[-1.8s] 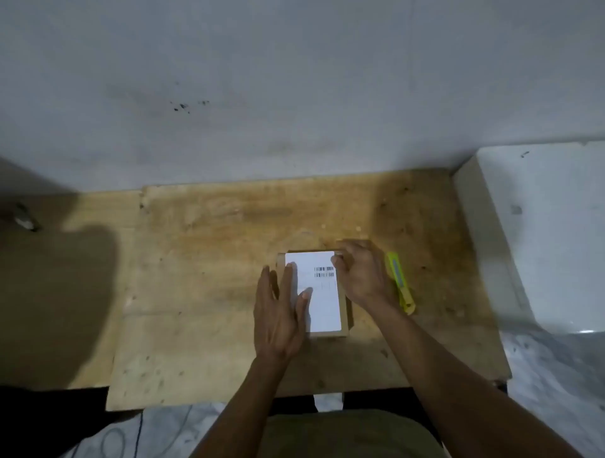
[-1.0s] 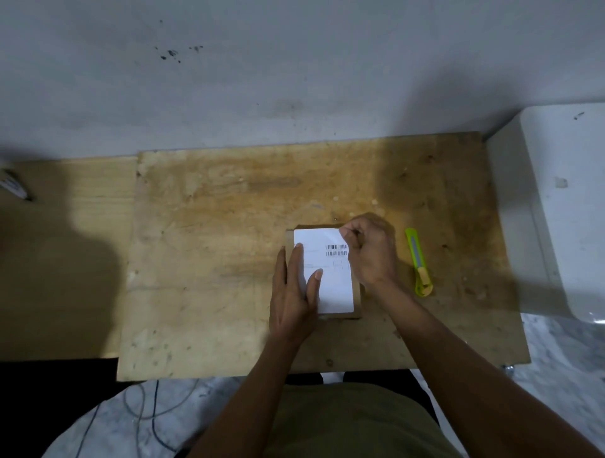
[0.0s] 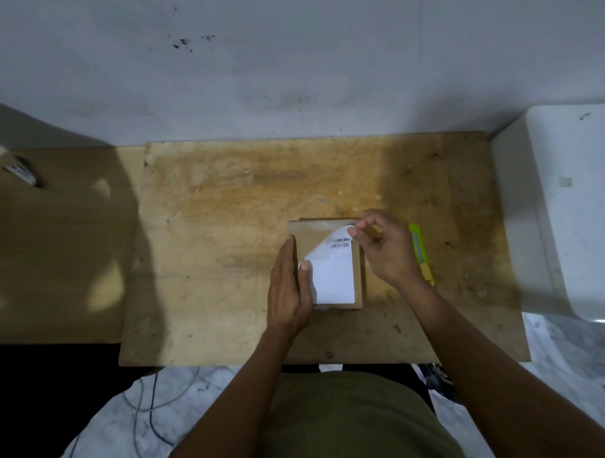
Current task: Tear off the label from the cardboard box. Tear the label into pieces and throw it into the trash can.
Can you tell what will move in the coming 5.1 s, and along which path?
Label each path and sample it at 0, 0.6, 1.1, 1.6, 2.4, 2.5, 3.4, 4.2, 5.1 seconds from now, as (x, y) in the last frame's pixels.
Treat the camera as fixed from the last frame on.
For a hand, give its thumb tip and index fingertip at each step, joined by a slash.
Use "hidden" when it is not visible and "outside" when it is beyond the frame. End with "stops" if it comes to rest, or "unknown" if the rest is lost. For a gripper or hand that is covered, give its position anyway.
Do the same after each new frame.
white barcode label: (333, 267) (338, 279) (353, 280) (358, 282) (402, 225) (402, 224) (376, 231) (462, 297) (587, 425)
left hand: (306, 263)/(290, 238) (293, 263)/(291, 239) (299, 262)/(291, 236) (300, 264)/(291, 238) (306, 263)/(293, 237) (306, 263)/(293, 237) (338, 220)/(340, 191) (449, 268)/(446, 259) (539, 361)/(548, 373)
right hand: (351, 229)/(357, 230) (366, 239)/(368, 240) (390, 259)/(390, 263) (402, 275)/(403, 279) (435, 217)/(440, 220) (433, 216)/(438, 217) (418, 211)/(428, 194) (480, 285)/(483, 274) outside

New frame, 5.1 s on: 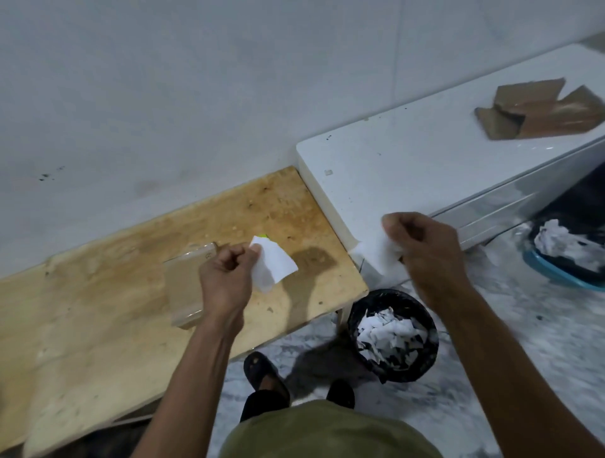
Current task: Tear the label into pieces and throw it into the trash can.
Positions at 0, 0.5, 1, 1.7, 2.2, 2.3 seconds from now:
white barcode label: (271, 263) (343, 248) (312, 265) (310, 290) (360, 294) (384, 296)
left hand: (257, 249)/(258, 252) (328, 224)/(335, 240) (305, 253)/(307, 235) (313, 272)/(315, 273) (361, 269)/(361, 269) (385, 269)/(386, 270)
right hand: (385, 219)/(381, 221) (360, 223)/(356, 227) (316, 245)/(321, 247) (318, 274)/(319, 279) (371, 276)/(362, 278) (395, 276)/(385, 280)

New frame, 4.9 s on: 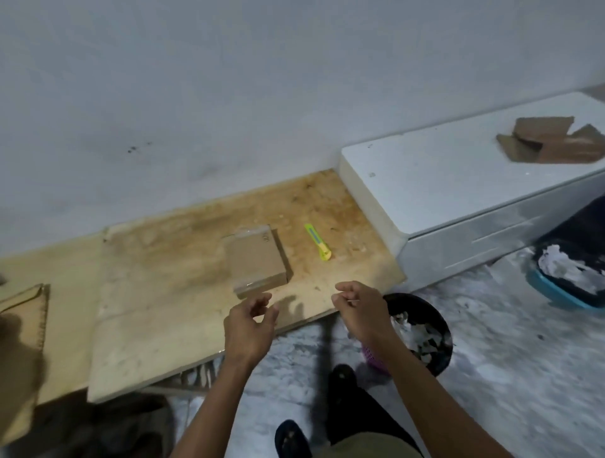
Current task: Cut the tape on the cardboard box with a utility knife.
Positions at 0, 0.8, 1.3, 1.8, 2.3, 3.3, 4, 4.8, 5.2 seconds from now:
green and yellow utility knife: (319, 243) (315, 236) (308, 230) (257, 217) (250, 218) (247, 226) (261, 221) (286, 218) (294, 215)
left hand: (276, 306)/(270, 297) (250, 253)/(231, 249) (255, 251)/(235, 245) (252, 247)/(232, 244) stops
right hand: (333, 297)/(334, 290) (318, 243)/(320, 240) (310, 237)/(308, 230) (259, 220)/(250, 207) (253, 212)/(246, 209) (248, 219)/(239, 214) (263, 215)/(258, 211) (288, 209)/(281, 205) (291, 212)/(293, 214)

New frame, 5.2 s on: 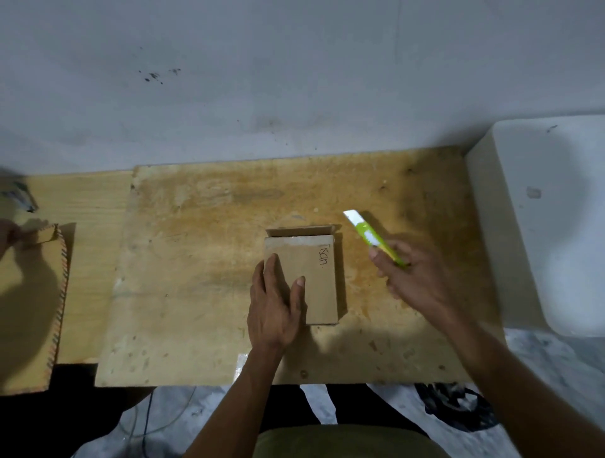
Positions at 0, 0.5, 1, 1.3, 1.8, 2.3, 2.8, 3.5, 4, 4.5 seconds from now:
green and yellow utility knife: (375, 241) (363, 298) (366, 261) (352, 230) (374, 253) (356, 263) (350, 267) (352, 315) (356, 332) (398, 314)
left hand: (298, 277)/(271, 254) (310, 277)/(291, 218) (279, 280)/(257, 242) (287, 294)/(254, 261) (326, 278)/(301, 234) stops
right hand: (372, 249)/(374, 248) (328, 317)/(346, 316) (327, 278)/(338, 275) (326, 257)/(338, 247) (371, 259)/(367, 271) (360, 276)/(365, 245) (352, 283)/(358, 250) (357, 337)/(361, 300) (356, 360)/(364, 325) (403, 328)/(388, 342)

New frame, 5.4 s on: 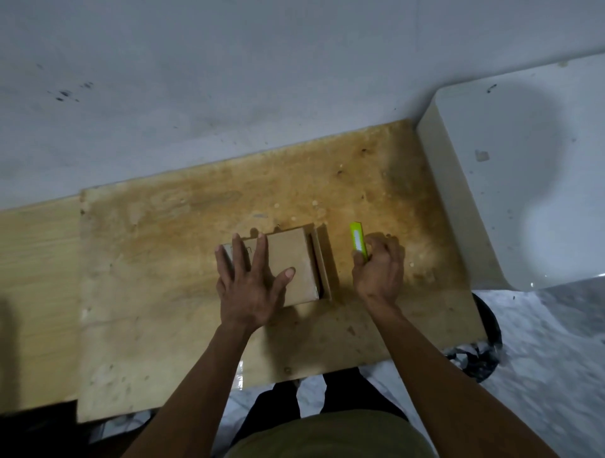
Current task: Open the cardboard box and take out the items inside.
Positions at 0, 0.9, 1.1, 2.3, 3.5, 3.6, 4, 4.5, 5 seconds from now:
small brown cardboard box: (274, 269) (274, 277) (271, 291) (261, 255) (270, 264) (271, 265) stops
green and yellow utility knife: (359, 244) (349, 250) stops
left hand: (289, 272)/(259, 233) (247, 289)/(212, 264) (237, 305)/(212, 277) (237, 232)/(190, 206) (261, 279)/(235, 252) (263, 294)/(239, 267) (261, 300)/(242, 273) (210, 213)/(191, 212) (197, 211)/(219, 221)
right hand: (356, 258)/(364, 245) (306, 273)/(309, 254) (302, 287)/(302, 268) (266, 223)/(292, 179) (272, 278)/(290, 239) (275, 291)/(294, 253) (282, 297)/(296, 261) (297, 193)/(321, 180) (307, 186)/(308, 191)

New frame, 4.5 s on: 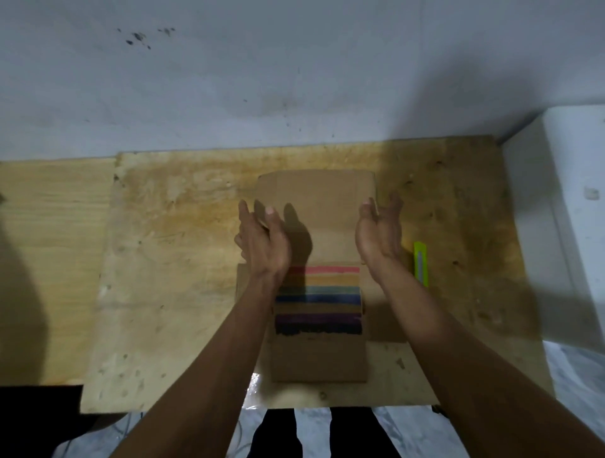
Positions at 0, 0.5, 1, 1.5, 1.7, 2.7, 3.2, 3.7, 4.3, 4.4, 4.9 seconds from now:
small brown cardboard box: (319, 275) (320, 277) (322, 304) (321, 335) (318, 331) (313, 335) (315, 327) (313, 324) (313, 325) (311, 325) (339, 355)
left hand: (269, 206)/(242, 199) (251, 200)/(269, 214) (225, 216)/(266, 237) (289, 286)/(293, 292) (299, 319)/(298, 300) (304, 322)/(263, 280) (297, 311)/(285, 277) (295, 311)/(285, 280) (295, 311)/(287, 281) (294, 311)/(288, 282) (324, 329)/(314, 288)
right hand: (368, 199)/(394, 189) (382, 194)/(376, 198) (422, 217)/(378, 225) (356, 293)/(346, 277) (339, 322)/(339, 290) (337, 325)/(351, 292) (340, 310)/(348, 277) (330, 310)/(343, 278) (326, 310)/(342, 283) (326, 306)/(343, 282) (358, 343)/(411, 325)

